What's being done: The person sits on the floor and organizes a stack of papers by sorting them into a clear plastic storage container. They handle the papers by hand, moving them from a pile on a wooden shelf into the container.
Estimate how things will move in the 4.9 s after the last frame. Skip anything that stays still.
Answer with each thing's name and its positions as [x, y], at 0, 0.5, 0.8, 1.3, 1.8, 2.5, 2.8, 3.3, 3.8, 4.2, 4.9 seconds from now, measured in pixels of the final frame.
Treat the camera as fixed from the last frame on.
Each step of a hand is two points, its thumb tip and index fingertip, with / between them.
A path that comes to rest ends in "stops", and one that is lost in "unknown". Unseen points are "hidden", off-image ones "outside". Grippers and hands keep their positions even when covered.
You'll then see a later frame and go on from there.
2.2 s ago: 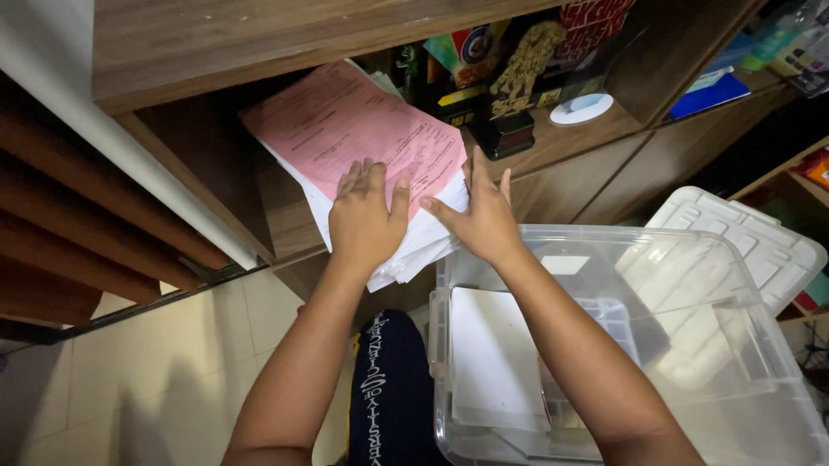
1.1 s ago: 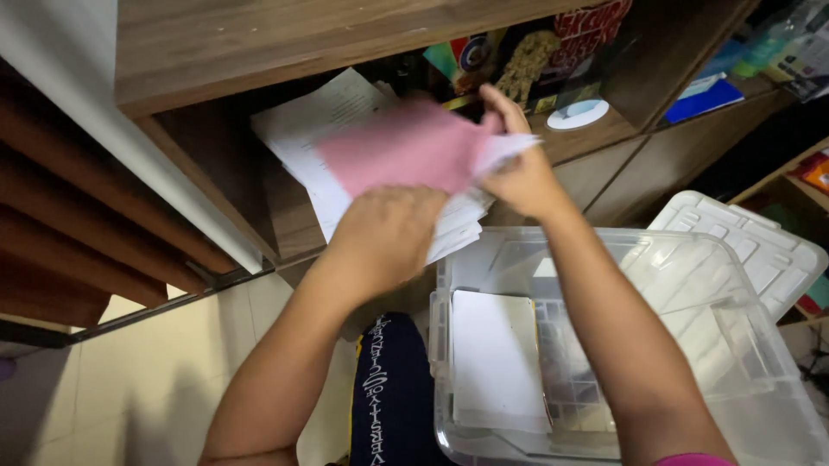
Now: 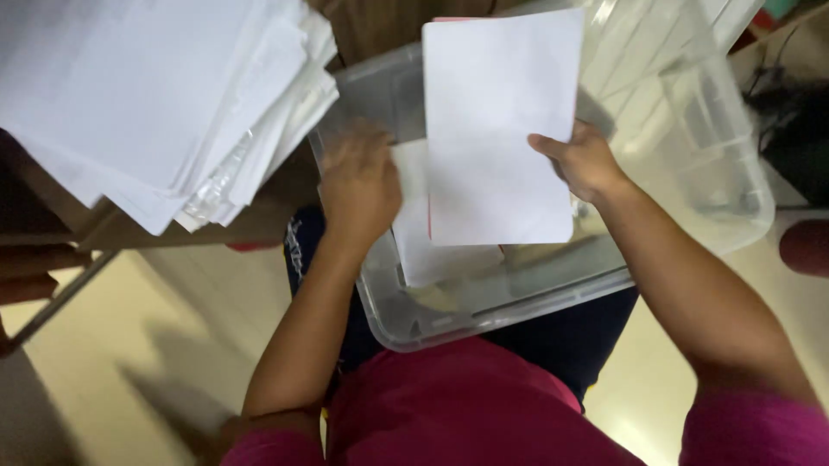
pink and white paper sheets: [500, 129] [423, 198] [420, 205] [429, 211] stops
white sheet with highlighted text and handwriting: [117, 71] [117, 71] [117, 71] [117, 71] [117, 71] [117, 71] [117, 71] [117, 71] [117, 71] outside outside
left hand: [391, 160]/[391, 139] [363, 184]/[360, 153] [359, 191]/[354, 165] [367, 185]/[353, 165] [202, 251]/[188, 272] [97, 247]/[91, 213] [93, 233]/[91, 213] [103, 238]/[96, 216] [81, 232]/[91, 224] [91, 243]/[80, 245] [107, 253]/[76, 211]
right hand: [531, 135]/[528, 120] [450, 199]/[460, 184] [442, 213]/[469, 189] [447, 194]/[457, 160] [235, 125]/[222, 100] [123, 141]/[73, 60] [129, 145]/[80, 65] [132, 147]/[85, 64] [134, 152]/[79, 69] [142, 147]/[93, 94] [188, 184]/[99, 115]

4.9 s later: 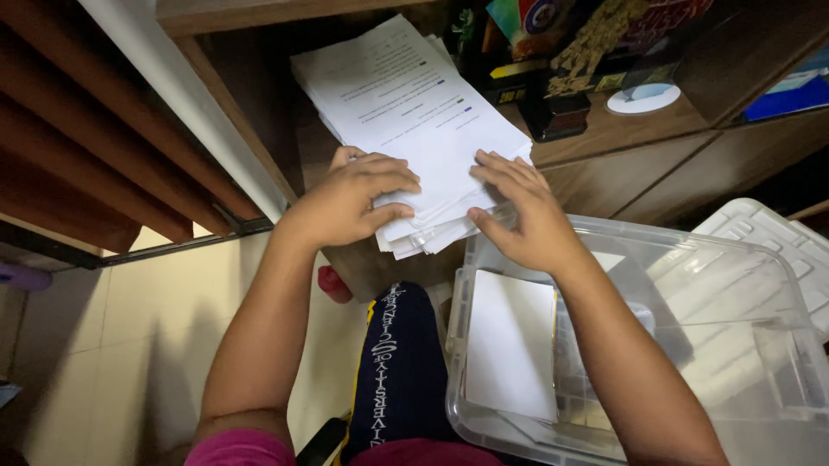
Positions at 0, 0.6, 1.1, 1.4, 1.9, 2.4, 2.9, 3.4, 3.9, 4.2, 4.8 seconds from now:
white sheet with highlighted text and handwriting: [408, 119] [424, 172] [493, 276] [548, 317] [544, 354] [487, 349] [499, 341] stops
white document with black seal letterhead: hidden [439, 193] [439, 193] [439, 193] [439, 193] [439, 193] [439, 193] [439, 193] [439, 193] [416, 111] [569, 270]
left hand: [409, 215]/[415, 191] [445, 268]/[451, 277] [468, 295]/[475, 284] [506, 324]/[502, 316] [484, 312]/[473, 271] [480, 319]/[465, 276] [490, 336]/[493, 315] [430, 212]/[414, 177] [406, 222]/[410, 175] [408, 205]/[413, 175] [507, 343]/[527, 353]
right hand: [473, 216]/[474, 171] [516, 245]/[483, 215] [539, 378]/[525, 348] [615, 346]/[630, 329] [569, 359]/[566, 362] [496, 360]/[508, 363] [515, 328]/[526, 316] [528, 240]/[536, 215] [548, 265]/[558, 244] [552, 271]/[559, 250] [651, 239]/[600, 228]

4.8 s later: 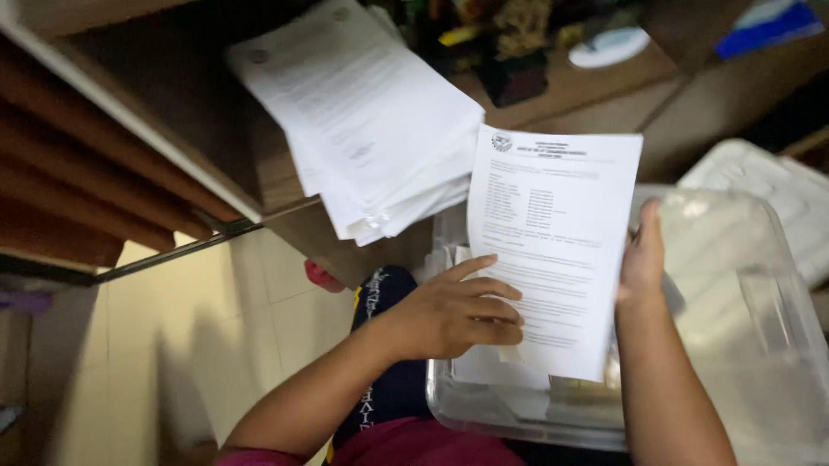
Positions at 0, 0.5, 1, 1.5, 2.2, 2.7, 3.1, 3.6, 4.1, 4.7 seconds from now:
white document with black seal letterhead: [547, 252] [535, 293] [498, 320] [505, 321] [505, 321] [505, 321] [505, 321] [505, 321] [505, 321] hidden
white letter with two colored logos: [356, 104] [356, 104] [356, 104] [356, 104] [356, 104] [366, 105] [486, 172] [547, 302] [521, 321] [501, 332]
left hand: [495, 334]/[516, 342] [465, 295]/[468, 261] [458, 305]/[459, 266] [470, 314]/[468, 285] [388, 214]/[381, 172] [393, 189]/[391, 172] [475, 279]/[502, 278] [499, 358]/[509, 340] [469, 297]/[458, 257] [471, 301]/[460, 266]
right hand: [640, 201]/[586, 196] [550, 285]/[561, 286] [513, 321]/[535, 310] [500, 327]/[519, 324] [528, 214]/[519, 209] [527, 215]/[518, 210] [611, 156]/[582, 160] [584, 272]/[579, 264] [551, 304]/[549, 307] [503, 340]/[516, 340]

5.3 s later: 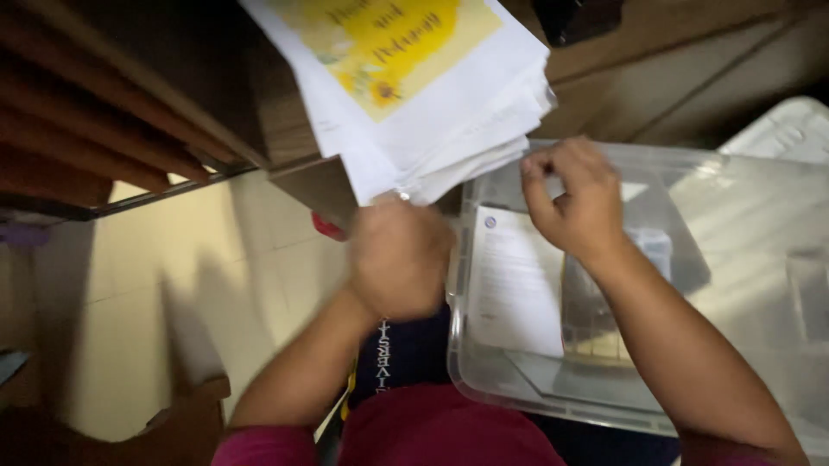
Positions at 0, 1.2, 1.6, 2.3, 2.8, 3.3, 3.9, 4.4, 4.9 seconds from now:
yellow KRA 1 cover sheet: [395, 45] [395, 45] [362, 14] [468, 135] [596, 305] [547, 303] [523, 299] [536, 302] [536, 302]
white signed letter: hidden hidden hidden [419, 124] [419, 124] [419, 124] [419, 124] [419, 124] [374, 24]
left hand: [436, 248]/[446, 235] [389, 173]/[399, 127] [391, 155]/[398, 119] [443, 276]/[458, 260] [509, 379]/[542, 367] [500, 309]/[501, 264] [499, 317]/[498, 276] [413, 161]/[399, 120] [419, 168]/[392, 105]
right hand: [526, 169]/[527, 164] [436, 158]/[443, 77] [437, 155]/[446, 70] [672, 118]/[619, 102] [648, 298]/[638, 287] [580, 299]/[582, 297] [544, 307]/[565, 301] [534, 248]/[527, 237] [530, 216]/[525, 193]

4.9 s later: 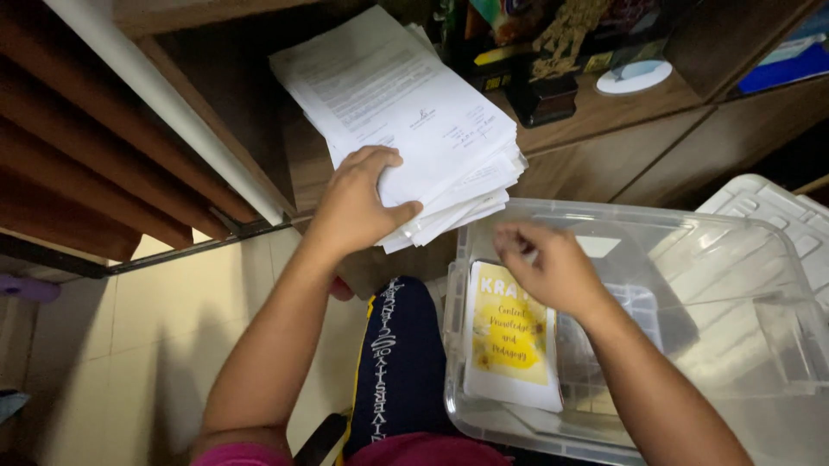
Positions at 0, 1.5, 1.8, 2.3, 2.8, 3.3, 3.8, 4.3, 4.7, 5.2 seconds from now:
white signed letter: [392, 104] [561, 314] [530, 337] [488, 332] [511, 338] [511, 338] [511, 338] [511, 338] hidden hidden
blank white sheet: hidden [390, 197] [390, 197] [390, 197] [390, 197] [408, 112] [475, 147] [554, 250] [536, 324] [494, 313]
left hand: [416, 209]/[397, 162] [486, 340]/[489, 317] [477, 322]/[470, 290] [473, 323]/[461, 296] [452, 313]/[455, 290] [434, 178]/[392, 139] [420, 216]/[444, 182] [497, 371]/[501, 328] [477, 300]/[466, 268] [479, 312]/[478, 294]
right hand: [503, 249]/[498, 233] [593, 292]/[590, 292] [559, 319]/[554, 319] [497, 341]/[502, 347] [517, 302]/[518, 304] [484, 189]/[487, 166] [569, 163]/[553, 154] [597, 246]/[592, 229] [571, 323]/[562, 316] [496, 336]/[524, 338]

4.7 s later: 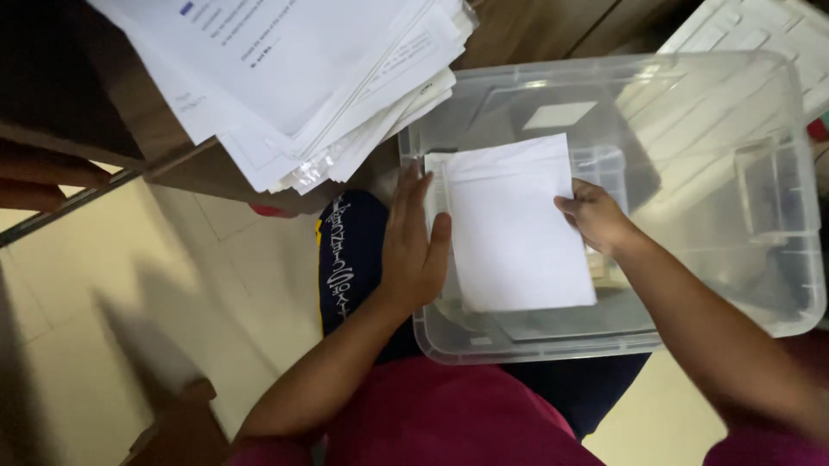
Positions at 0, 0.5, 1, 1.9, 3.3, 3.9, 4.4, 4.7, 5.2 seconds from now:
blank white sheet: [518, 227] [467, 215] [477, 236] [477, 236] [477, 236] hidden hidden hidden hidden
white sheet with highlighted text: [272, 45] [272, 45] [272, 45] outside [523, 236] [479, 241] [503, 240] stops
left hand: [442, 218]/[421, 177] [447, 231]/[442, 205] [461, 239]/[447, 213] [308, 133]/[293, 110] [456, 234]/[442, 189] [442, 248]/[440, 209] [478, 257]/[468, 221] [368, 133]/[321, 63] [326, 112]/[291, 65]
right hand: [555, 199]/[543, 190] [474, 224]/[503, 216] [477, 231]/[506, 202] [407, 110]/[402, 45] [558, 231]/[555, 228] [494, 245]/[511, 230] [520, 140]/[518, 137] [462, 66]/[456, 0] [357, 111]/outside

